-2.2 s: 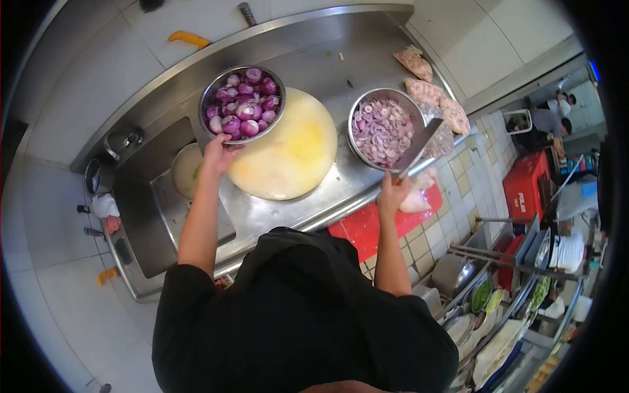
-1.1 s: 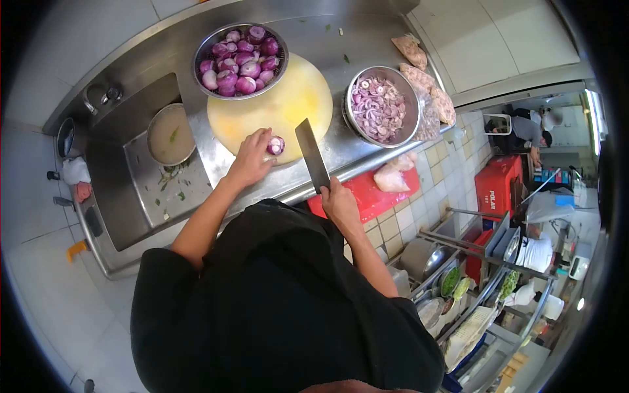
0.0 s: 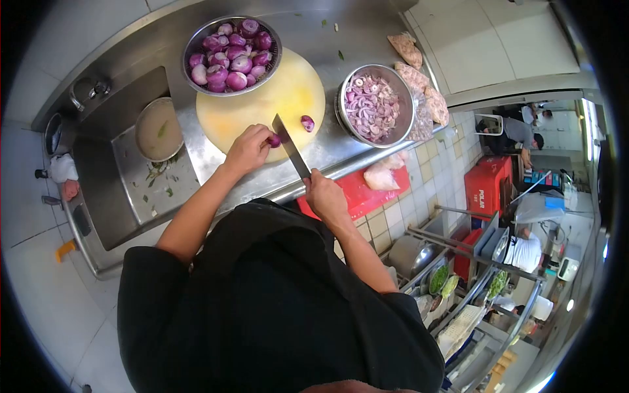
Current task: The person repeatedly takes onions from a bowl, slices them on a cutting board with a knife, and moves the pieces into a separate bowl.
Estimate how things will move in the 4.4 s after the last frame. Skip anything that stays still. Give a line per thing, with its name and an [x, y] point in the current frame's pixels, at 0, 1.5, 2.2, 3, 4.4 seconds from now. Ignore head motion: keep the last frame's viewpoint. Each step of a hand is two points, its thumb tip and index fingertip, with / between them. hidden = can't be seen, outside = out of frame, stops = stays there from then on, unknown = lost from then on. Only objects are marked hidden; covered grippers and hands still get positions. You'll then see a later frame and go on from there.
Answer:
red onion half: [308, 123] [308, 123] [308, 123] [308, 123] [272, 139]
left hand: [268, 147]/[272, 139] [269, 139]/[269, 133] [271, 143]/[272, 141] [268, 141]/[269, 138] [265, 140]/[268, 124]

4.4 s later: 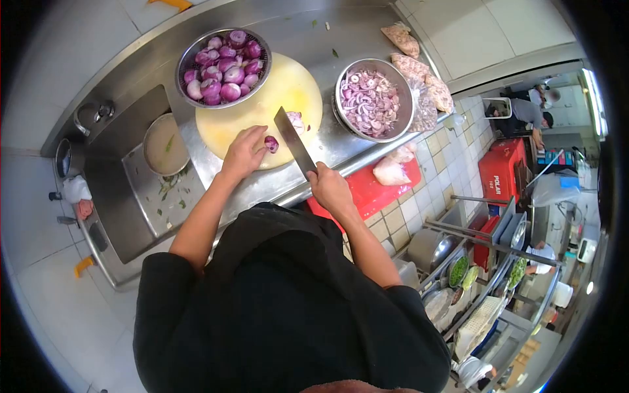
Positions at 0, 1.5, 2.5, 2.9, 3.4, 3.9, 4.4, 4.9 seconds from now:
steel cleaver: [297, 146] [293, 149] [281, 149] [281, 150] [289, 143] [291, 147] [277, 158] [276, 153]
peeled red onion: hidden hidden hidden hidden [210, 98] [230, 106] [260, 151] [263, 153]
left hand: [264, 146]/[265, 131] [267, 152]/[265, 142] [267, 147]/[269, 145] [265, 147]/[267, 144] [257, 132]/[257, 125] [231, 115]/[228, 95] [262, 159]/[256, 145] [266, 159]/[263, 146]
right hand: [309, 174]/[317, 175] [306, 175]/[314, 176] [298, 176]/[305, 178] [297, 178]/[305, 180] [302, 172]/[311, 175] [305, 173]/[312, 171] [296, 187]/[305, 185] [292, 175]/[301, 175]

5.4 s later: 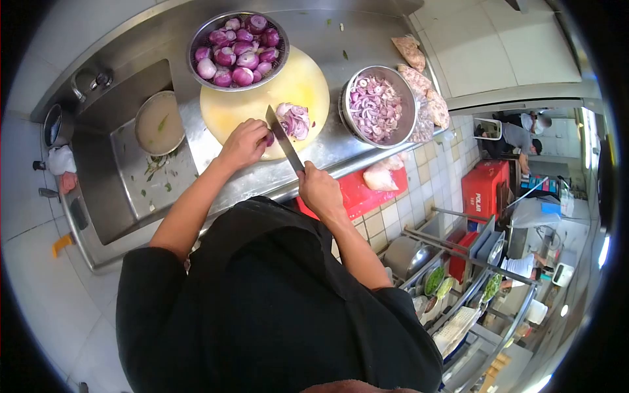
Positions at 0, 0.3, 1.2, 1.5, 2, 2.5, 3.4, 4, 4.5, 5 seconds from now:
steel cleaver: [286, 142] [283, 140] [281, 142] [289, 138] [287, 144] [283, 144] [279, 144] [276, 160] [282, 154] [295, 136]
red onion piece: hidden hidden hidden hidden [284, 108] [284, 108] [284, 108] [286, 103] [288, 99] [262, 136]
left hand: [263, 144]/[266, 139] [265, 143]/[266, 139] [265, 144]/[266, 137] [268, 139]/[265, 130] [264, 141]/[267, 138] [264, 142]/[266, 138] [264, 142]/[265, 138] [286, 129]/[286, 118] [291, 109]/[293, 96] [263, 146]/[261, 130]
right hand: [299, 172]/[306, 173] [297, 174]/[304, 175] [294, 169]/[303, 170] [300, 170]/[306, 169] [302, 178]/[310, 178] [300, 177]/[307, 179] [297, 173]/[304, 175] [289, 182]/[297, 183] [297, 170]/[302, 172] [307, 171]/[313, 173]

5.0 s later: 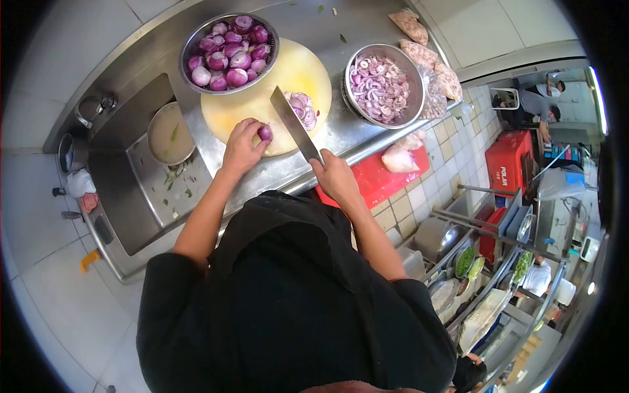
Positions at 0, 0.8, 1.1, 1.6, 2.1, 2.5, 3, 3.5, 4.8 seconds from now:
steel cleaver: [298, 128] [331, 138] [324, 139] [303, 144] [304, 143] [297, 148] [290, 143] stops
red onion piece: [286, 119] [286, 119] [286, 119] [286, 119] [279, 126] [272, 133] [271, 133] [269, 133] hidden
left hand: [267, 142]/[263, 126] [295, 112]/[293, 106] [290, 98]/[286, 94] [258, 142]/[256, 126] [286, 135]/[281, 118] [277, 144]/[269, 128] [269, 140]/[269, 136] [269, 142]/[270, 135] [269, 140]/[264, 130]
right hand: [313, 161]/[321, 163] [336, 173]/[339, 177] [331, 174]/[335, 179] [317, 176]/[325, 178] [317, 176]/[325, 175] [313, 179]/[321, 178] [306, 173]/[315, 175] stops

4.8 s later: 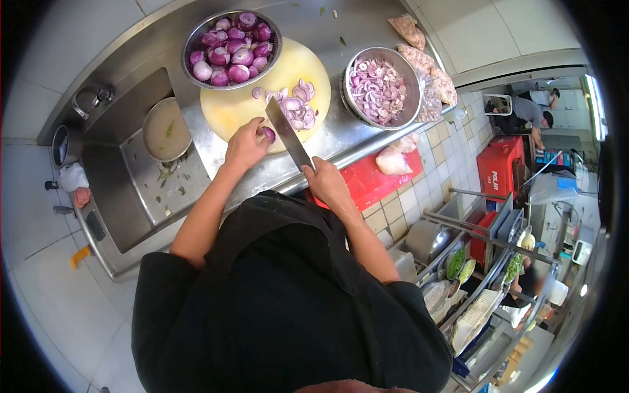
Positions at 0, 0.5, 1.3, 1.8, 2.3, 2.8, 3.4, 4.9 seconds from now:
steel cleaver: [290, 137] [282, 142] [280, 143] [277, 142] [280, 142] [300, 124] [291, 151] [291, 147]
left hand: [268, 138]/[264, 127] [266, 142]/[268, 136] [266, 144]/[268, 138] [265, 142]/[266, 137] [237, 130]/[236, 123] [295, 148]/[295, 120] [228, 63]/[222, 50] [261, 129]/[256, 115]
right hand: [305, 166]/[314, 170] [302, 171]/[310, 172] [299, 171]/[306, 174] [296, 169]/[305, 171] [305, 164]/[313, 165] [331, 146]/[331, 138] [311, 182]/[317, 177] [302, 177]/[311, 184]

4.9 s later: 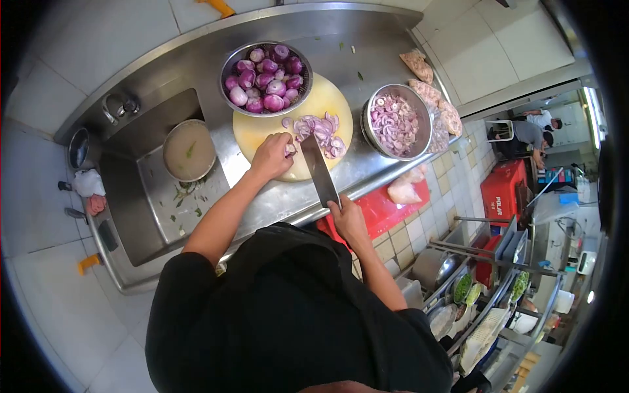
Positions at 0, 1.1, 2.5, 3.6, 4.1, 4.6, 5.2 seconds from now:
steel cleaver: [320, 174] [318, 180] [311, 178] [307, 177] [311, 171] stops
peeled red onion: [289, 149] hidden [292, 165] [288, 169] [293, 159] stops
left hand: [291, 156]/[288, 143] [283, 78]/[278, 68] [286, 170]/[290, 167] [288, 172]/[289, 168] [290, 164]/[290, 158] stops

